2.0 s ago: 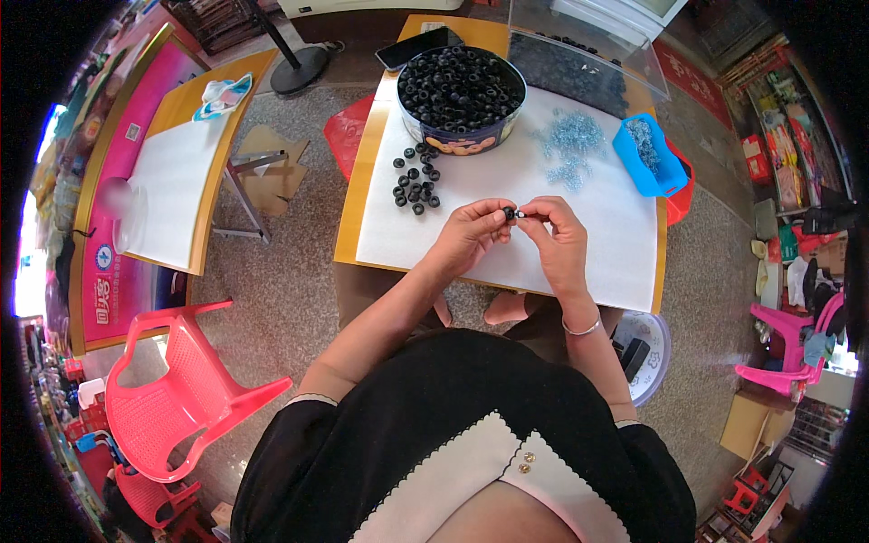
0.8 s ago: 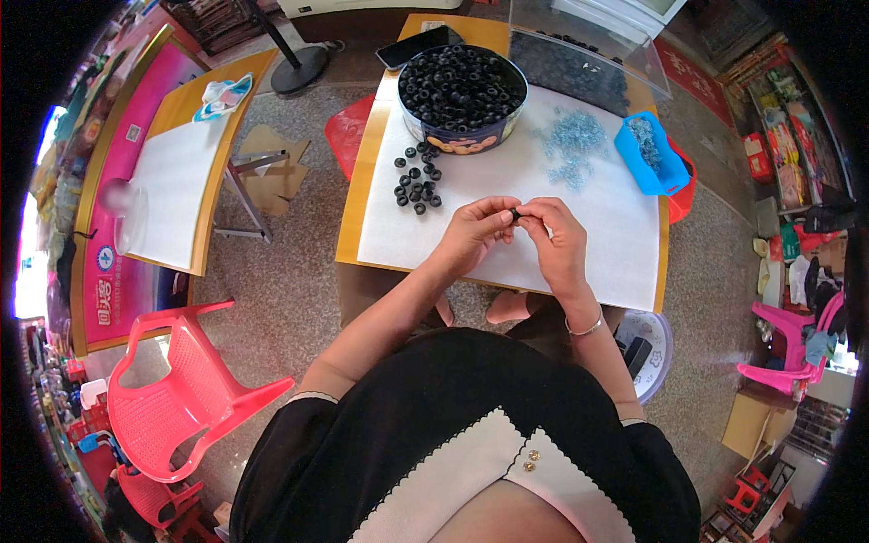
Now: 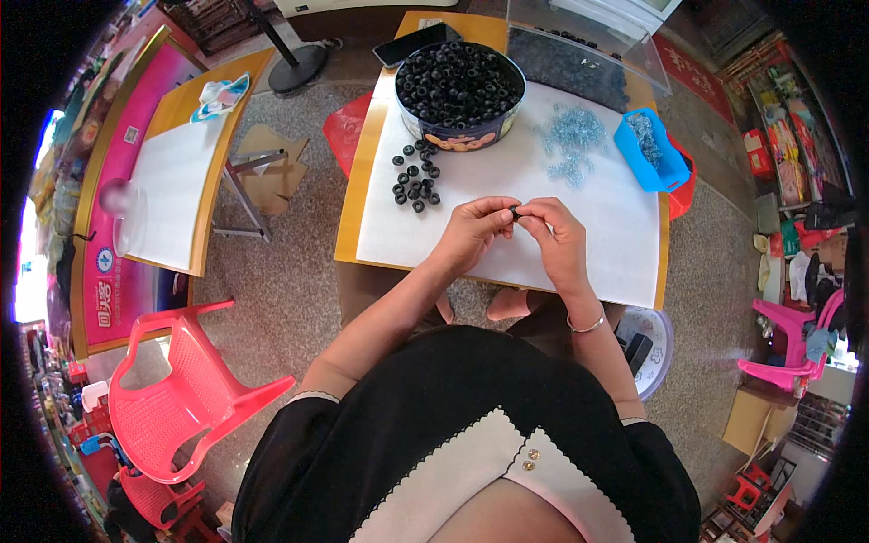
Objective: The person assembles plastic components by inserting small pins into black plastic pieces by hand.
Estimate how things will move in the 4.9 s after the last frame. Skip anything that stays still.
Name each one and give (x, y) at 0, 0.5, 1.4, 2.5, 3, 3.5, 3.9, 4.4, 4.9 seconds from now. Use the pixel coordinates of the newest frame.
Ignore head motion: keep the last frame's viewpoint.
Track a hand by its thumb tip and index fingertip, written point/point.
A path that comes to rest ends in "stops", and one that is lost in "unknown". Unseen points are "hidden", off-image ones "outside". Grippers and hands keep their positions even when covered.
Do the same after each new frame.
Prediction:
black plastic shell: hidden hidden hidden hidden (486, 94) (505, 199) (508, 207) stops
left hand: (507, 210)/(515, 204) (508, 213)/(500, 178) (506, 213)/(504, 184) (507, 206)/(516, 194) (507, 206)/(518, 197) (491, 197)/(503, 193) (494, 200)/(511, 202) (494, 203)/(509, 207) (499, 206)/(511, 205)
right hand: (526, 222)/(524, 207) (520, 226)/(506, 207) (517, 219)/(506, 205) (504, 69)/(503, 64) (494, 103)/(487, 93) (509, 212)/(513, 191) (515, 218)/(513, 196) (516, 218)/(515, 194) (518, 222)/(518, 203)

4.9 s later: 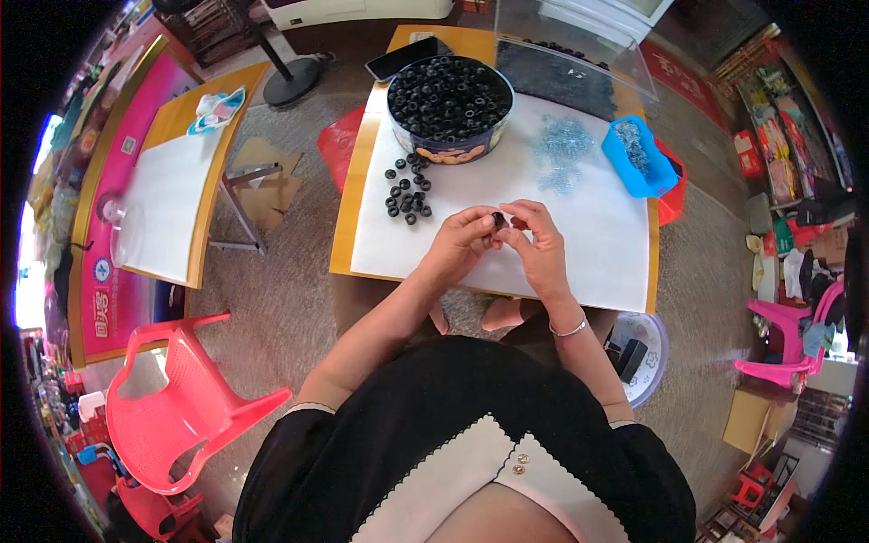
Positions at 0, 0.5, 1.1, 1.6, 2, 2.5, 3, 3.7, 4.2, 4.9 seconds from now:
small translucent blue pin: hidden (534, 176) (507, 203) (503, 218) hidden hidden hidden hidden hidden hidden
small black plastic insert: hidden hidden hidden hidden hidden hidden (508, 161) (512, 210) (508, 217) hidden
right hand: (508, 232)/(507, 213) (539, 181)/(540, 175) (514, 206)/(511, 200) (509, 224)/(502, 211) (512, 213)/(507, 188) (476, 118)/(478, 119) (517, 153)/(509, 155) (523, 214)/(514, 202) (515, 221)/(512, 210) (515, 229)/(511, 219)

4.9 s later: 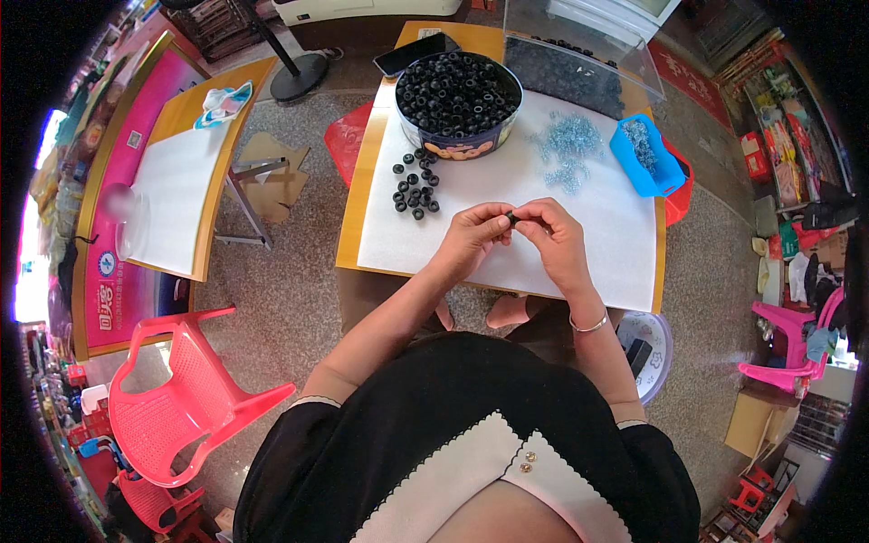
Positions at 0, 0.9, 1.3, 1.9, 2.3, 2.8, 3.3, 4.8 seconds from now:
black plastic shell: (512, 219) (514, 230) (516, 226) (515, 226) (516, 227) (512, 221) (562, 129) hidden
left hand: (505, 219)/(514, 210) (507, 228)/(516, 228) (506, 220)/(513, 228) (507, 224)/(515, 234) (508, 222)/(514, 233) (503, 223)/(513, 230) (501, 213)/(518, 216) (506, 217)/(521, 214)
right hand: (523, 226)/(519, 216) (522, 239)/(509, 218) (520, 236)/(509, 214) (517, 236)/(510, 219) (520, 238)/(512, 218) (521, 227)/(512, 215) (563, 143)/(562, 127) (472, 115)/(471, 108)

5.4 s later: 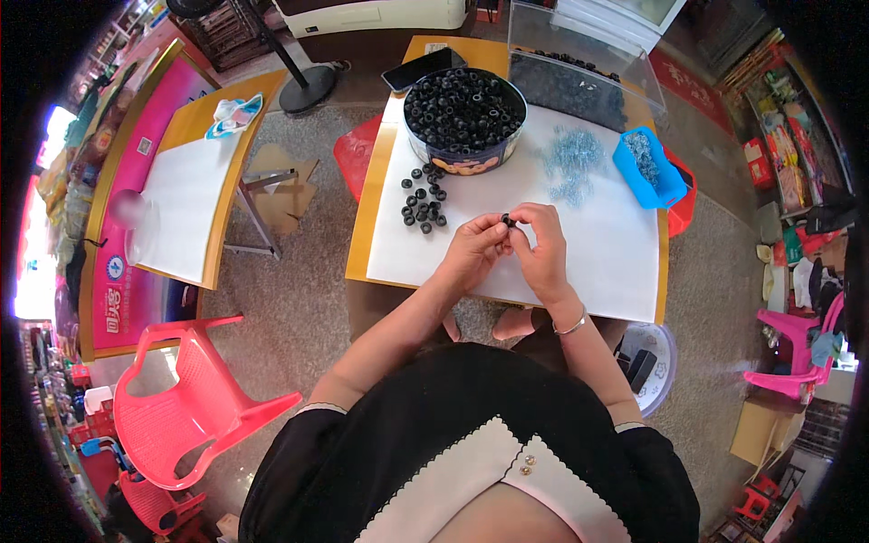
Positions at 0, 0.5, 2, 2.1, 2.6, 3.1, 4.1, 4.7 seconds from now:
black plastic shell: (508, 220) (517, 233) (490, 212) (491, 216) (502, 224) (506, 229) (513, 234) (518, 232)
small translucent blue pin: hidden hidden hidden hidden (582, 208) (591, 190) (518, 234) hidden
left hand: (500, 224)/(508, 219) (508, 236)/(517, 226) (480, 209)/(497, 216) (479, 211)/(495, 215) (493, 223)/(504, 219) (498, 229)/(509, 223) (508, 234)/(519, 227) (513, 233)/(523, 229)
right hand: (516, 227)/(517, 215) (524, 243)/(522, 226) (547, 241)/(545, 229) (558, 245)/(558, 235) (585, 213)/(587, 205) (595, 194)/(596, 187) (525, 236)/(525, 228) (521, 118)/(521, 118)

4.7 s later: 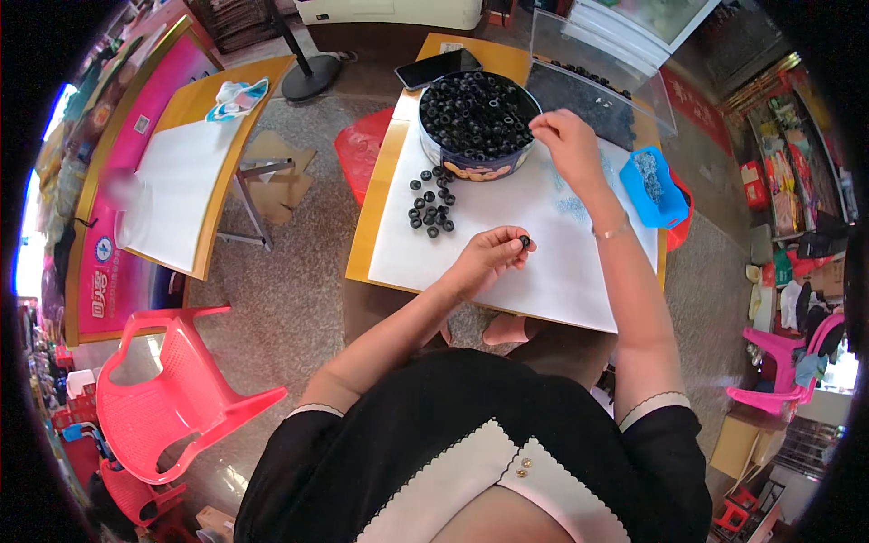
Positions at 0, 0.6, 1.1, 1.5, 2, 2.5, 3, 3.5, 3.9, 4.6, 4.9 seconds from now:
small black plastic insert: hidden hidden hidden hidden (506, 116) (541, 227) (544, 240) (542, 240) (529, 244) hidden hidden
right hand: (538, 127)/(537, 128) (524, 97)/(521, 97) (522, 117)/(521, 120) (519, 119)/(518, 121) (514, 123)/(513, 117) (548, 232)/(543, 218) (551, 247)/(544, 231) (547, 248)/(546, 234) (538, 248)/(537, 238) (535, 258)/(533, 239) (532, 265)/(521, 242)

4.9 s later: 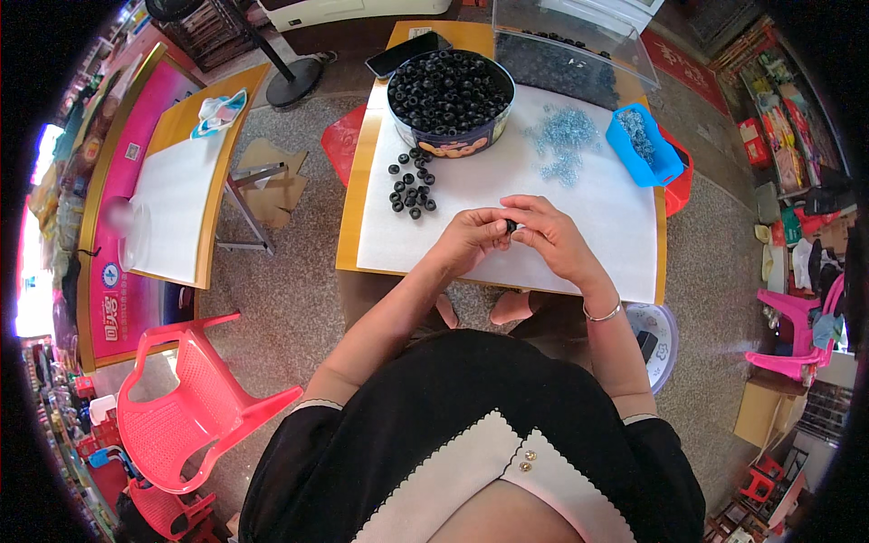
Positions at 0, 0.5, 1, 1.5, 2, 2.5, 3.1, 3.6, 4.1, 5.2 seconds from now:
black plastic shell: (511, 225) (508, 231) (508, 220) (512, 220) (507, 216) (509, 216) (559, 99) hidden hidden hidden
left hand: (503, 222)/(513, 218) (503, 230)/(512, 228) (500, 210)/(513, 214) (504, 214)/(516, 219) (500, 212)/(509, 221) (502, 212)/(511, 221) (501, 207)/(516, 204) (507, 210)/(521, 209) (506, 210)/(520, 208) (487, 195)/(501, 195)
right hand: (519, 236)/(505, 213) (515, 241)/(503, 222) (509, 228)/(503, 206) (510, 233)/(504, 211) (506, 225)/(499, 212) (513, 225)/(504, 211) (556, 109)/(557, 92) (473, 100)/(473, 99) (469, 105)/(474, 108) (508, 205)/(505, 187)

